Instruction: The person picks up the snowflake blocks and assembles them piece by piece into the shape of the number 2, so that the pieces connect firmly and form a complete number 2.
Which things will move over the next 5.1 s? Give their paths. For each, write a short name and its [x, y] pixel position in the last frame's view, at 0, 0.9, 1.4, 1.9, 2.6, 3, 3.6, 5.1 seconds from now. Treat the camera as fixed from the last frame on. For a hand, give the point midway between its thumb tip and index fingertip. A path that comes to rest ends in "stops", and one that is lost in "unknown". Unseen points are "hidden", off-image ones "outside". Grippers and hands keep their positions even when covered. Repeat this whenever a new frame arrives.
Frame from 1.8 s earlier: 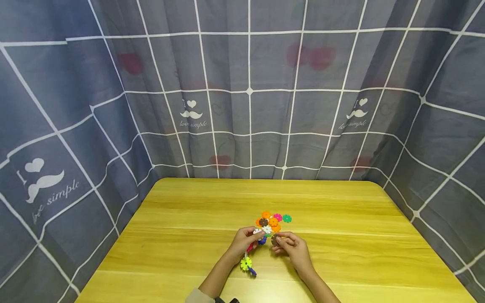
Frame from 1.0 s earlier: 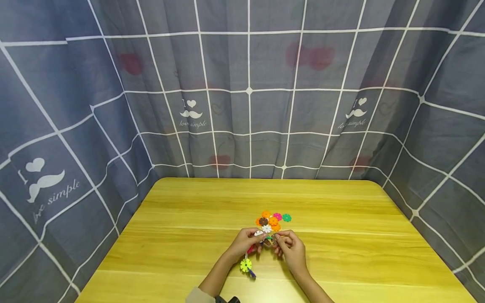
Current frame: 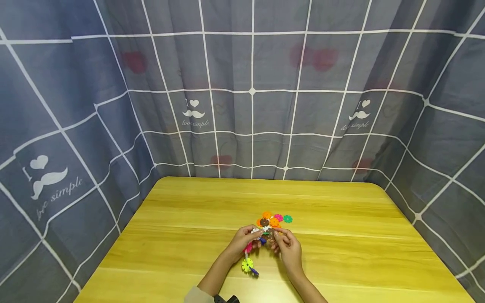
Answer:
multicolored snowflake block chain: [249, 247] [250, 241] [251, 240] [249, 242] [248, 260] stops
brown snowflake block: [272, 235] [275, 234] [276, 234] [274, 234] [261, 231] [258, 234] [260, 235] hidden
left hand: [262, 237] [257, 228] [255, 228] [257, 228] [259, 234] [255, 233] [256, 236] [261, 234]
right hand: [273, 235] [278, 235] [279, 235] [278, 235] [264, 242] [264, 240] stops

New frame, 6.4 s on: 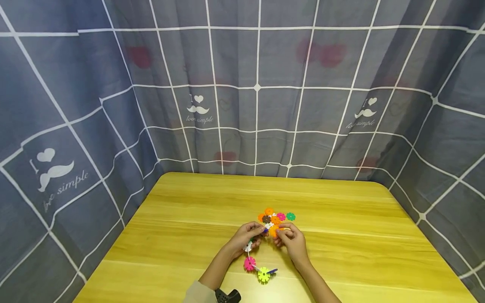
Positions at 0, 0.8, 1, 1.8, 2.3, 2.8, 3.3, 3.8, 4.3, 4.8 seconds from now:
blue snowflake block: [265, 231] hidden hidden hidden hidden [256, 237] stops
orange snowflake block: [274, 231] [272, 232] [270, 234] [269, 234] [265, 231] [264, 234] [264, 235] stops
orange snowflake block: [276, 221] [276, 221] [276, 221] [276, 221] [278, 221] [276, 226] [273, 232] [269, 234] stops
right hand: [276, 231] [274, 234] [272, 235] [271, 234] [274, 221] [277, 227] [275, 236] [273, 240] stops

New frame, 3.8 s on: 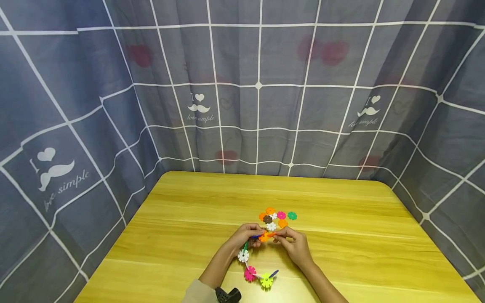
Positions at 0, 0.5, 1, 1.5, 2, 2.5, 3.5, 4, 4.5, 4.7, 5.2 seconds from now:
white snowflake block: [271, 226] [271, 226] [271, 226] [271, 226] [271, 226] [271, 226] [271, 226] [278, 232] [277, 236] stops
right hand: [274, 239] [273, 239] [272, 239] [271, 236] [272, 239] [270, 239] [270, 228] [279, 230] [279, 236] stops

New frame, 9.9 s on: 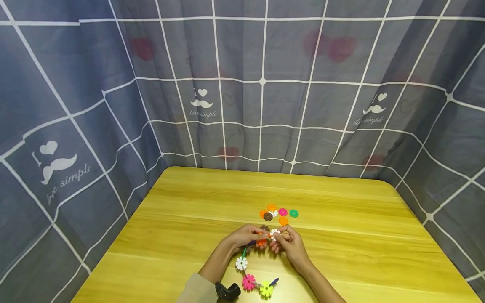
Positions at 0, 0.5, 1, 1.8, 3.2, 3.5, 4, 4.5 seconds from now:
multicolored snowflake block chain: [242, 263] [241, 264] [238, 266] [238, 270] [239, 273] [236, 273] stops
blue snowflake block: [252, 243] [251, 242] [244, 243] [243, 245] [244, 250] stops
orange snowflake block: [261, 243] [260, 241] [251, 237] [251, 240] [251, 244] stops
orange snowflake block: [269, 237] [263, 234] [256, 231] [257, 235] [258, 238] [256, 240] stops
white snowflake block: [274, 235] [272, 231] [262, 227] [264, 231] [264, 234] [263, 237] stops
orange snowflake block: [283, 221] [283, 221] [283, 221] [283, 221] [283, 221] [284, 221] [280, 227] [278, 232]
left hand: [267, 239] [267, 235] [261, 230] [261, 235] [265, 234] [268, 234] stops
right hand: [273, 237] [273, 231] [265, 228] [273, 231] [280, 225] [284, 224] [281, 225] [278, 231]

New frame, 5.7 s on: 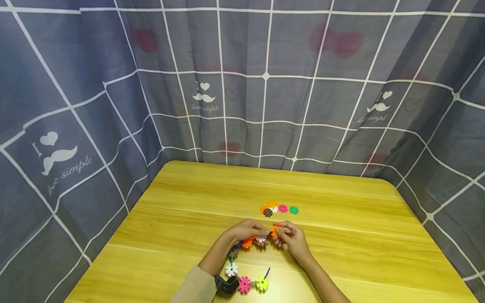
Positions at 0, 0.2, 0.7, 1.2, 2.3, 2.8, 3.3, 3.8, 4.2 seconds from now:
multicolored snowflake block chain: [232, 268] [231, 269] [237, 237] [243, 210] [269, 222] [268, 223] [269, 224] [274, 229] [270, 232]
brown snowflake block: hidden hidden hidden [249, 204] [277, 228] [276, 228] [277, 230] [277, 229] hidden
blue snowflake block: [239, 247] [238, 247] [249, 222] [256, 209] [277, 236] stops
orange snowflake block: [247, 244] [246, 244] [256, 222] [262, 214] [276, 245] [275, 245] [274, 249] [276, 245] [278, 244]
orange snowflake block: hidden hidden [263, 222] [267, 220] [274, 252] [273, 251] [273, 255] [275, 252] hidden
white snowflake block: [261, 238] [261, 239] [271, 223] [272, 227] [272, 259] [270, 259] [270, 263] [273, 259] [286, 262]
brown snowflake block: hidden hidden [279, 224] hidden [268, 268] [268, 267] [267, 271] [271, 268] [288, 270]
orange snowflake block: [275, 231] [274, 233] [286, 227] [280, 241] [266, 277] [265, 277] [264, 281] [268, 279] [290, 280]
left hand: [268, 238] [267, 238] [249, 221] [240, 214] [256, 215] [246, 218] [250, 222] [276, 223] [271, 228]
right hand: [274, 230] [273, 232] [284, 225] [274, 233] [271, 264] [277, 247] [268, 262] [273, 256] [277, 251]

